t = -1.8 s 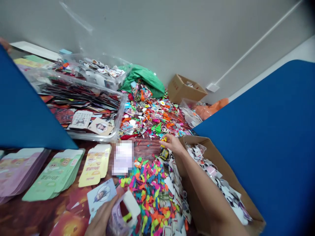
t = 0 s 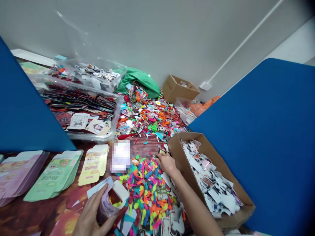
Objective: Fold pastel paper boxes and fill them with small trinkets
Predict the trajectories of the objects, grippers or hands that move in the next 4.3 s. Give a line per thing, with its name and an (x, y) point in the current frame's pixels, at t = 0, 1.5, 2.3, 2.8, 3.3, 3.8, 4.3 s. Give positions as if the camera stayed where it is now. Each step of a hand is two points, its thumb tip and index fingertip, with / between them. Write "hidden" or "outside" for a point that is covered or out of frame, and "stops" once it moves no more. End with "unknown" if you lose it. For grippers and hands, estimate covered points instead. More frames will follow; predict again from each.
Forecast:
purple paper box: (112, 201) (111, 199) (108, 193) (102, 202) (91, 234) outside outside
left hand: (113, 208)/(107, 185) (115, 205)/(108, 182) (112, 196)/(105, 176) (106, 209)/(92, 188) (99, 232)/(84, 225) outside outside
right hand: (157, 157)/(157, 155) (150, 149)/(152, 149) (118, 186)/(112, 180) (119, 208)/(108, 201) (106, 231)/(93, 227) outside outside

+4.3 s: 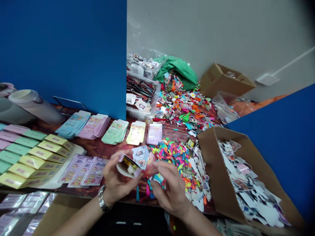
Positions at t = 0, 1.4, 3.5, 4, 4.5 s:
purple paper box: (128, 168) (140, 168) hidden hidden hidden
left hand: (139, 175)/(124, 160) (141, 173)/(135, 151) (179, 118)/(176, 109) (177, 114)/(173, 102) (187, 104)/(185, 103)
right hand: (154, 181)/(157, 169) (149, 171)/(142, 164) (193, 106)/(198, 103) (187, 104)/(190, 105) unknown

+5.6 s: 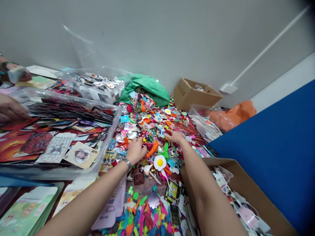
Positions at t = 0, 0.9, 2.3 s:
bunch of colorful trinkets: (155, 147) (156, 153) (153, 138)
left hand: (145, 147)/(143, 141) (153, 155)/(156, 145) (151, 144)/(151, 139)
right hand: (162, 134)/(167, 130) (154, 152)/(152, 139) (157, 145)/(153, 131)

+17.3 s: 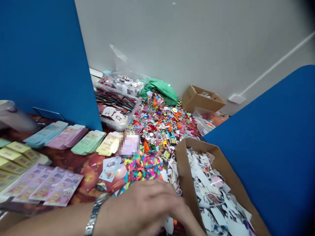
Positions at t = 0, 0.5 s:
left hand: (166, 227)/(179, 210) outside
right hand: (149, 197)/(139, 186) (127, 211)/(122, 199)

